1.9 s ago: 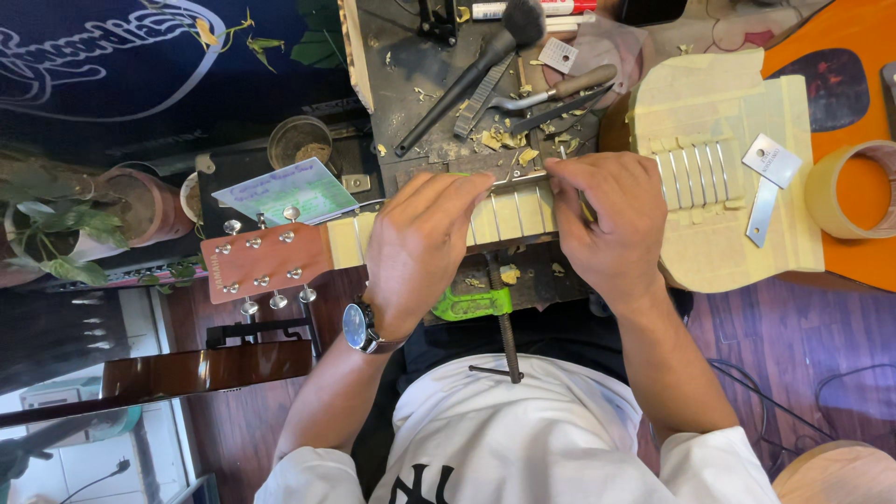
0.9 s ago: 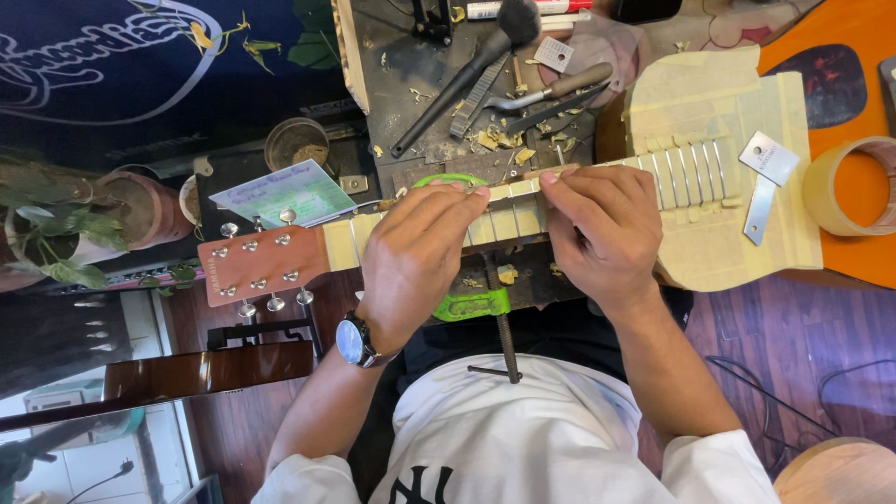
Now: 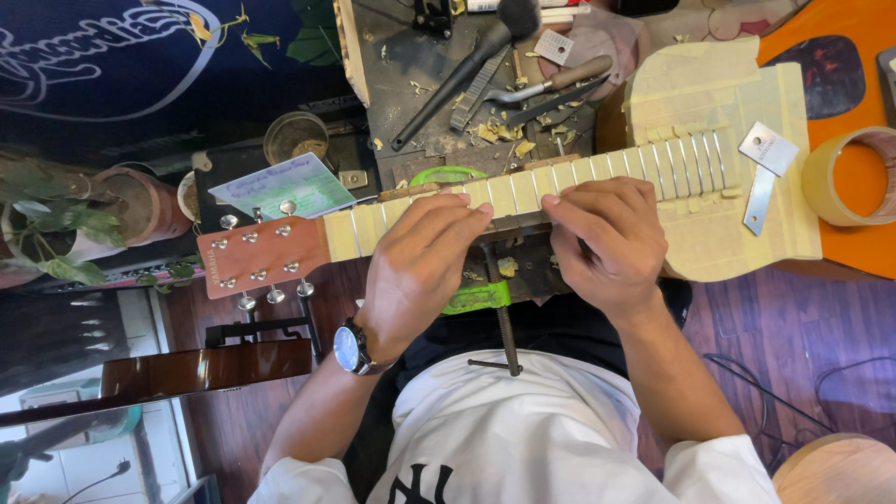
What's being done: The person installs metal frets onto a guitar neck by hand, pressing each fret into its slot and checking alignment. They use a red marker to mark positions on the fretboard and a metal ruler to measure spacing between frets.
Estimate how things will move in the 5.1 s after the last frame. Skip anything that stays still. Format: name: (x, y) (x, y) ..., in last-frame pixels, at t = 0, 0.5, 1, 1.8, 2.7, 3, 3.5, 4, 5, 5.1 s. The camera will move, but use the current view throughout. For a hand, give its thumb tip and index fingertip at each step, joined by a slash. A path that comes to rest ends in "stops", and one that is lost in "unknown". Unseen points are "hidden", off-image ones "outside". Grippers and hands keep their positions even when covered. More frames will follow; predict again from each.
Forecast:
steel ruler piece with hole: (517, 220) (491, 175) (490, 175) (506, 357) (483, 334) hidden hidden hidden hidden hidden
white Snowman marker: (518, 3) (518, 3) (518, 3) hidden outside (643, 261) (593, 258) (567, 131) (610, 218) (598, 226)
red marker cap: outside outside hidden hidden hidden (550, 293) (522, 327) (505, 352) (489, 296) (490, 299)
left hand: (473, 219)/(492, 209) (448, 191)/(464, 179) (448, 191)/(465, 178) (466, 326)/(487, 323) (528, 321)/(519, 321) (567, 328)/(544, 266) (531, 342)/(521, 344) (494, 357)/(508, 391) (478, 306)/(493, 337) (480, 311)/(493, 340)
right hand: (566, 197)/(541, 197) (539, 169)/(515, 158) (535, 171)/(513, 160) unknown

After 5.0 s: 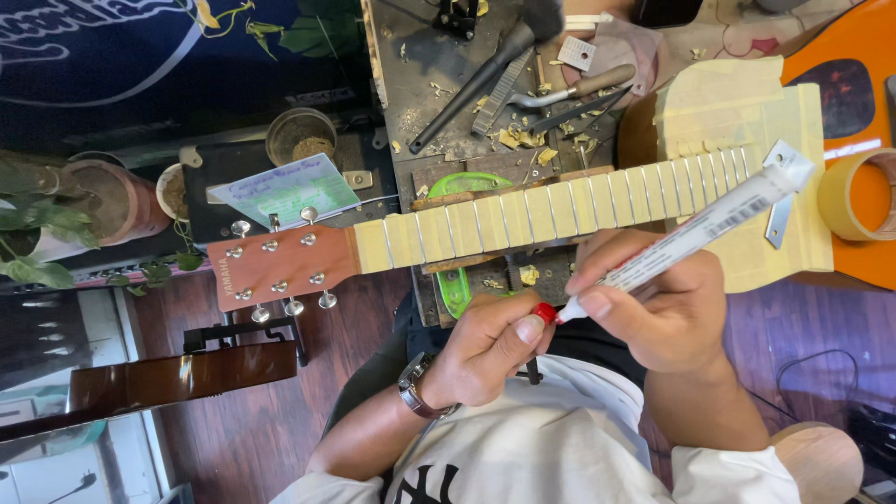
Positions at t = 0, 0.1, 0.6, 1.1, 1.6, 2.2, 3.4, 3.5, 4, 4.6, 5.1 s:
steel ruler piece with hole: hidden hidden hidden (501, 324) (469, 297) (560, 244) (537, 185) (537, 185) (556, 184) (559, 177) (562, 206)
white Snowman marker: (686, 239) (672, 247) (663, 304) (599, 25) (592, 36) stops
red marker cap: (545, 312) (544, 315) (560, 366) (611, 172) (652, 20) stops
left hand: (532, 323)/(535, 351) (534, 328)/(534, 354) (545, 361)/(532, 387) (536, 320)/(526, 323) (455, 293)/(441, 274) (526, 248)/(539, 233) (489, 197)/(512, 179) (490, 197)/(514, 178) (509, 190)/(532, 175) (519, 190)/(539, 175) (521, 211)/(542, 199)
right hand: (584, 293)/(578, 286) (587, 298)/(579, 292) (581, 369)/(558, 349) (668, 38)/(670, 17) (557, 258)/(550, 231) (594, 226)/(591, 220) (572, 177)/(562, 174) (571, 176)/(562, 174) (590, 173)/(582, 167) (593, 170)/(585, 169) (597, 192)/(591, 191)

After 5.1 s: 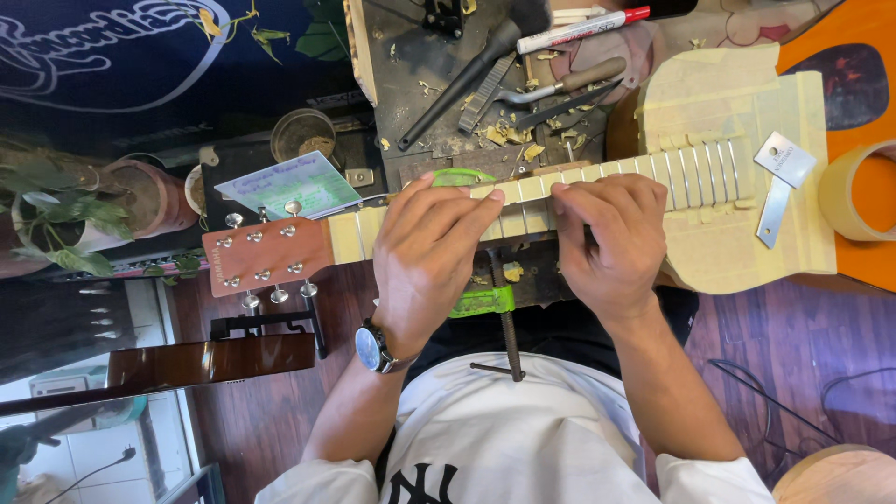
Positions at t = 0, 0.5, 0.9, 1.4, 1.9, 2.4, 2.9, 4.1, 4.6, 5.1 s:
steel ruler piece with hole: (526, 204) (527, 208) (532, 229) (533, 232) (534, 237) (534, 235) (535, 235) (547, 169) (550, 178) (552, 205)
left hand: (485, 209)/(502, 197) (486, 211)/(503, 200) (488, 232)/(508, 221) (486, 236)/(512, 224) (485, 238)/(514, 229) (485, 237)/(513, 230) (484, 238)/(512, 229) (504, 180)/(523, 173) (506, 194)/(525, 188) (511, 208)/(528, 205)
right hand: (564, 190)/(556, 189) (566, 192)/(554, 189) (569, 218)/(556, 218) (568, 218)/(556, 221) (569, 220)/(556, 229) (567, 222)/(554, 230) (570, 219)/(556, 225) (585, 168)/(574, 160) (591, 176)/(574, 172) (598, 193)/(577, 191)

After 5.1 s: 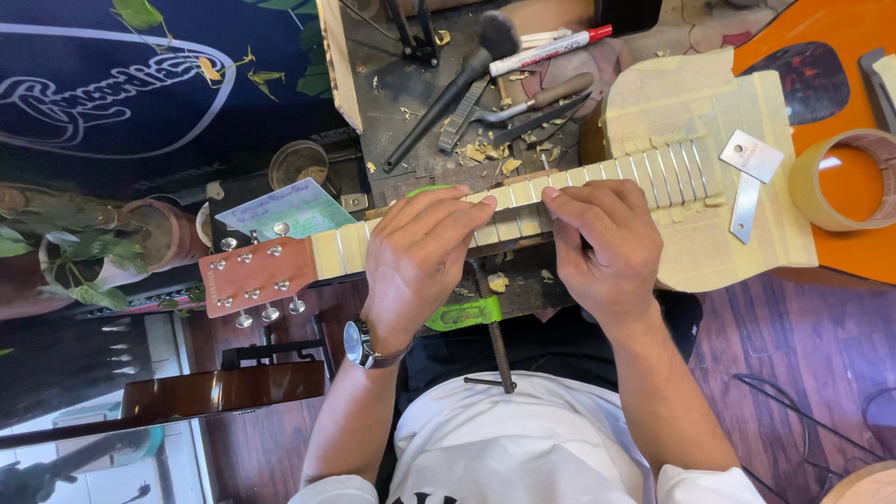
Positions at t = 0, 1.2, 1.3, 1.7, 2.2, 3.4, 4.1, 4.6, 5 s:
steel ruler piece with hole: (519, 211) (525, 234) (524, 233) (523, 233) (526, 231) (526, 239) (524, 237) (533, 176) (532, 176)
left hand: (480, 216)/(494, 212) (482, 238)/(498, 233) (482, 239)/(499, 232) (479, 240)/(498, 231) (480, 239)/(500, 233) (485, 249)/(503, 245) (484, 247)/(502, 243) (496, 186)/(509, 172) (496, 187)/(509, 174)
right hand: (565, 198)/(543, 197) (567, 215)/(549, 216) (566, 215)/(548, 217) (572, 218)/(547, 212) (571, 222)/(550, 215) (565, 224)/(552, 222) (563, 225)/(549, 219) (574, 171)/(560, 156) (571, 173)/(557, 158)

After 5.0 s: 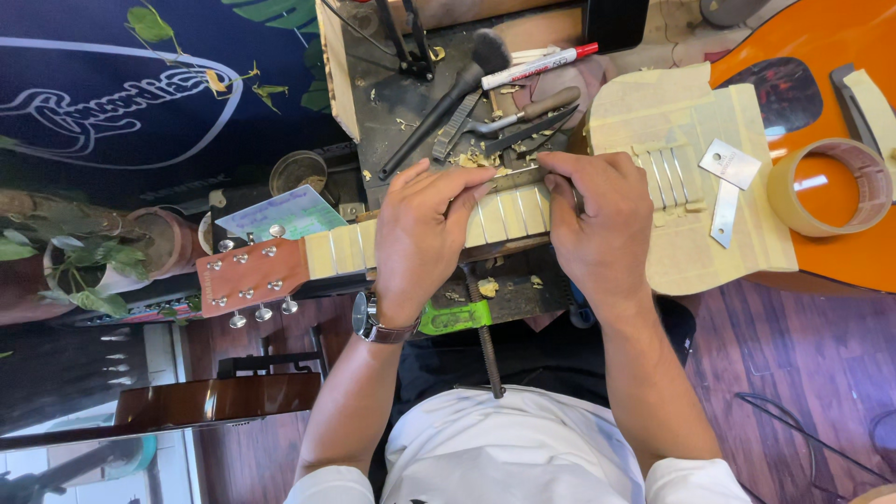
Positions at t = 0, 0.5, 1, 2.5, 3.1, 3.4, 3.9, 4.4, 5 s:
steel ruler piece with hole: (518, 176) (520, 180) (690, 125) (677, 112) stops
short wide metal plate: (729, 164) (729, 164) (729, 164) (583, 174) (525, 198) (517, 180) (512, 183) (521, 174) (519, 178)
right hand: (558, 176)/(543, 161) (571, 178)/(559, 169) (730, 148)/(729, 131) (603, 175)/(587, 168) (544, 200)/(511, 160) (541, 184)/(523, 186) (529, 189)/(520, 182) (556, 179)/(526, 159) (551, 178)/(531, 166)

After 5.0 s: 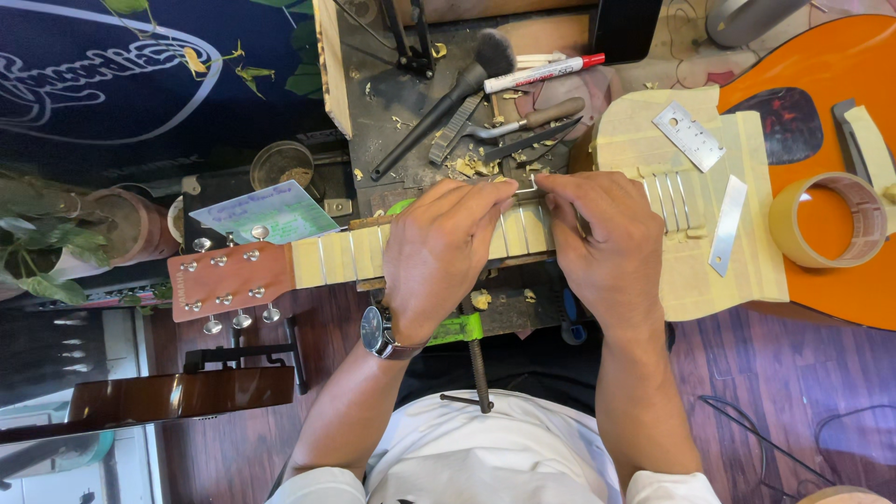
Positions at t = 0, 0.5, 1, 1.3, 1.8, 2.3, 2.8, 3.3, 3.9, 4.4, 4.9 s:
short wide metal plate: (526, 195) (526, 195) (527, 193) (527, 192) (528, 193) (531, 217) stops
left hand: (500, 199)/(514, 195) (505, 200)/(516, 191) (505, 200)/(516, 198) (503, 198)/(515, 195) (501, 201)/(516, 195) (509, 222)/(522, 213) (513, 226)/(523, 219) (501, 228)/(520, 219) stops
right hand: (558, 196)/(539, 182) (556, 199)/(542, 181) (554, 204)/(540, 182) (555, 205)/(540, 182) (554, 202)/(542, 180) (560, 215)/(545, 202) stops

